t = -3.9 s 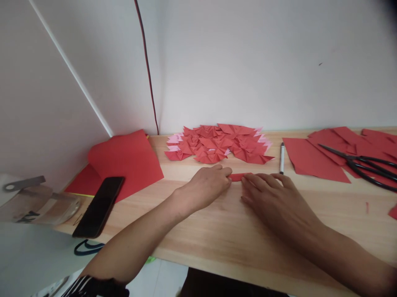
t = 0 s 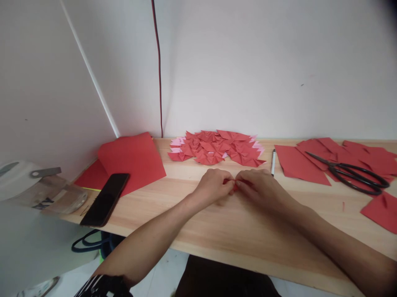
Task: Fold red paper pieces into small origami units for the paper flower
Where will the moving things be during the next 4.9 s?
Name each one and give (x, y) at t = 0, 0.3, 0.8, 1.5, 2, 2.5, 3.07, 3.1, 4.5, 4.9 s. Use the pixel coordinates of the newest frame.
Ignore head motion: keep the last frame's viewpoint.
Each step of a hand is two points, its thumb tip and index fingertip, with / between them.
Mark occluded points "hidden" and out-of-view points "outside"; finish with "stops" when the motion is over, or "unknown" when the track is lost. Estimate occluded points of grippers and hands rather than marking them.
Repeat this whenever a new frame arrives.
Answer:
folded red paper strip: (235, 186) (236, 186) (235, 174) (235, 182) (236, 183) (239, 185) (228, 167) (229, 167) (238, 172) (238, 172)
left hand: (230, 183)/(235, 189) (229, 184)/(232, 191) (229, 175)/(233, 179) (239, 180)/(239, 184) (240, 184)/(237, 185) (242, 186)/(237, 187) (232, 170)/(233, 171) (232, 171)/(234, 171) (234, 186)/(243, 187) (235, 187)/(241, 189)
right hand: (240, 181)/(239, 189) (244, 182)/(237, 188) (252, 162)/(248, 159) (242, 169)/(248, 181) (234, 179)/(238, 184) (238, 172)/(249, 187) (241, 185)/(231, 179) (241, 185)/(232, 180) (237, 180)/(245, 184) (236, 180)/(244, 186)

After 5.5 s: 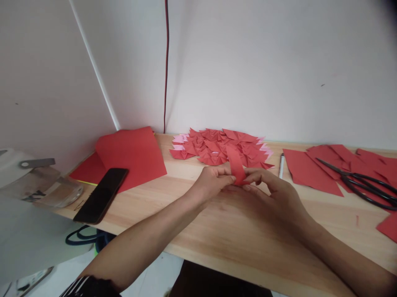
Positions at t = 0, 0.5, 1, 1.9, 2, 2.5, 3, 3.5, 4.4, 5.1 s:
folded red paper strip: (236, 167) (239, 168) (241, 168) (240, 168) (239, 167) (240, 168) (246, 172) (260, 178) (249, 188) (246, 186)
left hand: (240, 180)/(242, 179) (239, 185)/(248, 182) (242, 188)/(246, 186) (240, 185)/(245, 183) (238, 183)/(244, 182) (241, 185)/(244, 183) (242, 189)/(251, 180) (247, 187)/(244, 184) (233, 182)/(229, 189) (234, 176)/(232, 186)
right hand: (246, 186)/(245, 184) (244, 183)/(251, 190) (245, 184)/(251, 191) (242, 181)/(249, 183) (241, 180)/(248, 186) (243, 180)/(252, 190) (241, 190)/(237, 191) (246, 178)/(252, 193) (258, 169)/(248, 167) (250, 179)/(240, 181)

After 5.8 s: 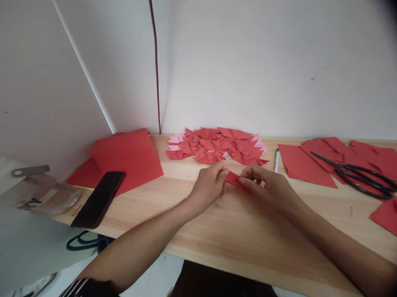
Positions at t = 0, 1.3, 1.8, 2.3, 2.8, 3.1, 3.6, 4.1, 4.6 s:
folded red paper strip: (236, 181) (240, 189) (244, 186) (242, 186) (241, 193) (242, 194) (244, 189) (245, 188) (242, 191)
left hand: (227, 172)/(226, 182) (232, 178)/(230, 185) (236, 175)/(234, 183) (234, 178)/(233, 183) (233, 181)/(231, 186) (235, 182)/(230, 188) (235, 177)/(231, 184) (233, 181)/(228, 190) (231, 180)/(228, 186)
right hand: (242, 178)/(245, 183) (241, 181)/(241, 186) (244, 177)/(248, 186) (243, 178)/(247, 187) (239, 183)/(241, 190) (240, 184)/(243, 192) (243, 179)/(248, 188) (243, 178)/(249, 186) (242, 181)/(243, 190)

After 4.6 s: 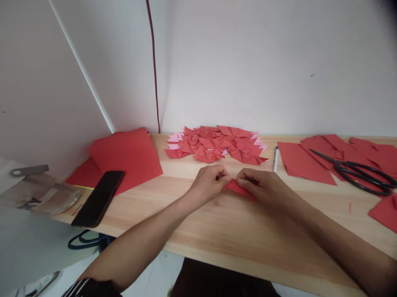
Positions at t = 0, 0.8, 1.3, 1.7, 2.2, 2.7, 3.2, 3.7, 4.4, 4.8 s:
folded red paper strip: (241, 189) (243, 184) (244, 182) (240, 181) (243, 181) (241, 180) (252, 185) (252, 183) (254, 189) (253, 189)
left hand: (230, 179)/(227, 184) (228, 190)/(237, 185) (229, 193)/(241, 189) (232, 193)/(242, 187) (234, 191)/(238, 192) (225, 193)/(234, 195) (225, 194)/(232, 194) (223, 195)/(232, 195) (228, 193)/(229, 195) (231, 191)/(231, 193)
right hand: (241, 179)/(242, 188) (248, 175)/(253, 183) (249, 174)/(252, 178) (251, 189)/(244, 190) (264, 190)/(254, 192) (243, 178)/(254, 183) (240, 178)/(251, 177) (238, 176)/(250, 175) (240, 176)/(250, 176) (246, 170)/(253, 179)

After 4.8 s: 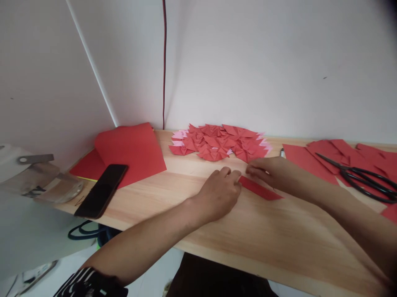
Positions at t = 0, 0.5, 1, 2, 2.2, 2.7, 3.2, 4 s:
folded red paper strip: (257, 189) (255, 180) (248, 181) (249, 181) (251, 181) (252, 180) (253, 180) (251, 183)
left hand: (234, 190)/(234, 192) (242, 195)/(239, 193) (243, 196)/(240, 193) (242, 193)/(240, 192) (241, 192)/(240, 190) (239, 191)/(242, 190) (240, 193)/(245, 189) (236, 189)/(237, 189)
right hand: (251, 170)/(257, 179) (263, 199)/(243, 189) (256, 199)/(250, 185) (256, 199)/(252, 182) (258, 198)/(253, 185) (257, 201)/(248, 186) (255, 198)/(246, 183) (254, 202)/(245, 184)

